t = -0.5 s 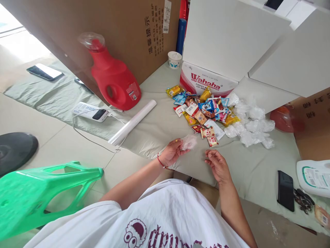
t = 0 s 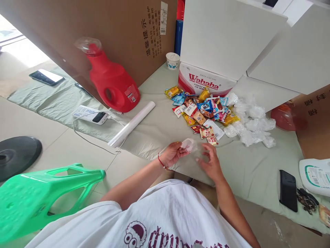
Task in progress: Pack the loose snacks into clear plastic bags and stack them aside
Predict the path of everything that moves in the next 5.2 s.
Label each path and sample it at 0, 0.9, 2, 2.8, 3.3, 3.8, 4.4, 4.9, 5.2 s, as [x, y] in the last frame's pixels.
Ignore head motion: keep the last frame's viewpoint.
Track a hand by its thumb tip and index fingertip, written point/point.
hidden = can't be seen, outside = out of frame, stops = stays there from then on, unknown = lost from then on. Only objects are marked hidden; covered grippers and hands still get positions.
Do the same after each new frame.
clear plastic bag: [189, 145] [196, 149] [199, 159] [195, 160] [191, 158] [195, 158] [257, 227] outside hidden
left hand: [186, 144]/[186, 146] [179, 135]/[181, 144] [194, 148]/[190, 154] [178, 136]/[173, 144] [179, 137]/[176, 144] [195, 153]/[191, 156] [189, 159]/[185, 163] [171, 157]/[169, 160] [163, 163]/[162, 167]
right hand: [197, 157]/[201, 147] [203, 151]/[202, 151] [215, 155]/[212, 152] [217, 167]/[216, 168] [204, 155]/[202, 151] [203, 156]/[202, 155] [275, 232]/[277, 234] [267, 185]/[264, 181] [235, 133]/[235, 129]

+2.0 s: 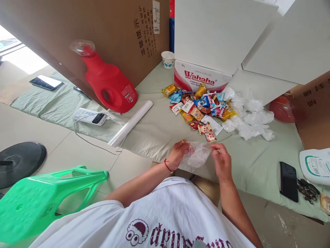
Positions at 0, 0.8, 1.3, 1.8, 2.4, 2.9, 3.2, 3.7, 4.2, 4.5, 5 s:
clear plastic bag: [197, 154] [194, 156] [190, 154] [193, 153] [257, 218] outside hidden hidden hidden hidden hidden
clear plastic bag: [228, 125] [228, 125] [228, 125] [228, 125] [228, 125] [228, 125] [229, 126] [202, 149] [195, 158] [193, 150] [197, 152]
left hand: [192, 144]/[188, 150] [176, 133]/[172, 141] [177, 134]/[175, 141] [193, 148]/[190, 152] [188, 155]/[185, 159] [169, 153]/[169, 157] [162, 159]/[162, 163] [194, 161]/[193, 155] [185, 147]/[183, 151] [184, 141]/[181, 146] [193, 159]/[193, 158]
right hand: [212, 150]/[210, 147] [216, 161]/[216, 163] [203, 151]/[201, 147] [201, 151]/[200, 150] [275, 222]/[278, 224] [266, 177]/[263, 173] [233, 128]/[233, 124] [204, 155]/[206, 158] [209, 151]/[213, 158] [205, 150]/[202, 147] [201, 147]/[203, 147]

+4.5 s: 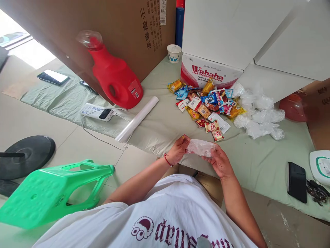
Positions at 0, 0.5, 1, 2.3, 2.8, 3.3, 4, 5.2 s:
clear plastic bag: [201, 147] [204, 149] [200, 142] [193, 144] [201, 156] [199, 154] [200, 152] [201, 156]
left hand: [192, 138]/[188, 143] [201, 157]/[200, 155] [193, 144]/[193, 148] [179, 138]/[176, 139] [181, 132]/[177, 135] [183, 141]/[185, 142] [206, 149]/[200, 147] [191, 150]/[184, 152]
right hand: [213, 147]/[209, 145] [210, 144]/[210, 145] [202, 147]/[204, 149] [212, 148]/[212, 149] [228, 162]/[228, 164] [208, 144]/[207, 146] [204, 146]/[204, 147] [221, 146]/[222, 148]

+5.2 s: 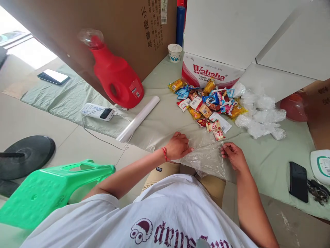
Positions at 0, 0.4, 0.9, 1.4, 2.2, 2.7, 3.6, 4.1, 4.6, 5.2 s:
clear plastic bag: [203, 155] [203, 153] [195, 151] [199, 151] [203, 155] [194, 148] [189, 144] [189, 145] [192, 150] [194, 151]
left hand: [192, 149]/[185, 152] [182, 150]/[183, 148] [178, 156]/[178, 155] [186, 138]/[189, 136] [191, 139]/[186, 143] [170, 136]/[171, 132] [171, 124]/[170, 126] [171, 122]/[171, 115] [190, 155]/[194, 157] [191, 148]/[194, 139]
right hand: [222, 146]/[223, 147] [234, 137]/[233, 134] [189, 147]/[188, 140] [192, 158]/[184, 148] [196, 163]/[183, 155] [190, 163]/[176, 158] [184, 164]/[173, 160] [179, 171]/[170, 170] [179, 170]/[169, 165] [202, 140]/[204, 139]

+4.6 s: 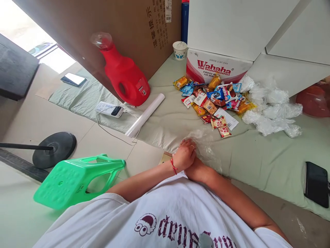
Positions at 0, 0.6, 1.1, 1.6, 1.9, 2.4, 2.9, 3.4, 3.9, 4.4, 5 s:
clear plastic bag: [196, 146] [198, 147] [201, 147] [198, 145] [198, 143] [195, 142] [195, 142] [194, 143] [194, 144] [194, 139] [198, 141]
flat white packet: [227, 118] [227, 118] [227, 118] [225, 116] [234, 125] [194, 141] stops
orange snack packet: [210, 107] [210, 107] [210, 107] [210, 107] [210, 107] [208, 106] [203, 130] [194, 140] stops
left hand: [194, 151]/[197, 153] [195, 144]/[198, 135] [189, 139]/[190, 129] [185, 140]/[187, 132] [182, 141]/[186, 131] [180, 139]/[185, 130] [180, 139]/[184, 130] [173, 156]/[181, 151] [171, 142]/[173, 142] [170, 122]/[169, 115] [188, 147]/[197, 138]
right hand: [183, 165]/[173, 160] [206, 136]/[208, 136] [226, 147]/[225, 151] [233, 121]/[232, 118] [242, 129]/[238, 126] [208, 116]/[212, 108] [204, 135]/[207, 126] [200, 166]/[201, 155] [215, 157]/[212, 155] [216, 127]/[212, 125] [197, 119]/[197, 121]

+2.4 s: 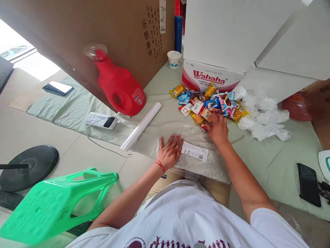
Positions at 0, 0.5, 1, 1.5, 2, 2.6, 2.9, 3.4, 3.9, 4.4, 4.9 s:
clear plastic bag: [196, 152] [196, 152] [195, 154] [195, 155] [195, 150] [198, 151] [193, 149] [189, 149] [198, 150] [202, 151] [205, 148]
flat white packet: [195, 151] [195, 151] [195, 151] [195, 151] [195, 151] [197, 151] [197, 153] [182, 148] [192, 150] [202, 151] [205, 149]
orange snack packet: [207, 115] [204, 140] [195, 150] [195, 150] [195, 150] [197, 149] [191, 147] [187, 148] [193, 149] [199, 150] [206, 147]
left hand: [181, 149]/[185, 139] [181, 149]/[184, 140] [174, 168]/[183, 162] [173, 154]/[174, 154] [170, 133]/[169, 125] [190, 158]/[198, 148] [191, 157]/[197, 151] unknown
right hand: [207, 125]/[211, 117] [205, 145]/[207, 136] [204, 178]/[204, 167] [218, 167]/[214, 165] [216, 136]/[212, 134] [197, 129]/[197, 130] [195, 144]/[194, 145] [194, 156]/[183, 153] [191, 158]/[184, 157] [212, 151]/[214, 146] [208, 157]/[205, 152]

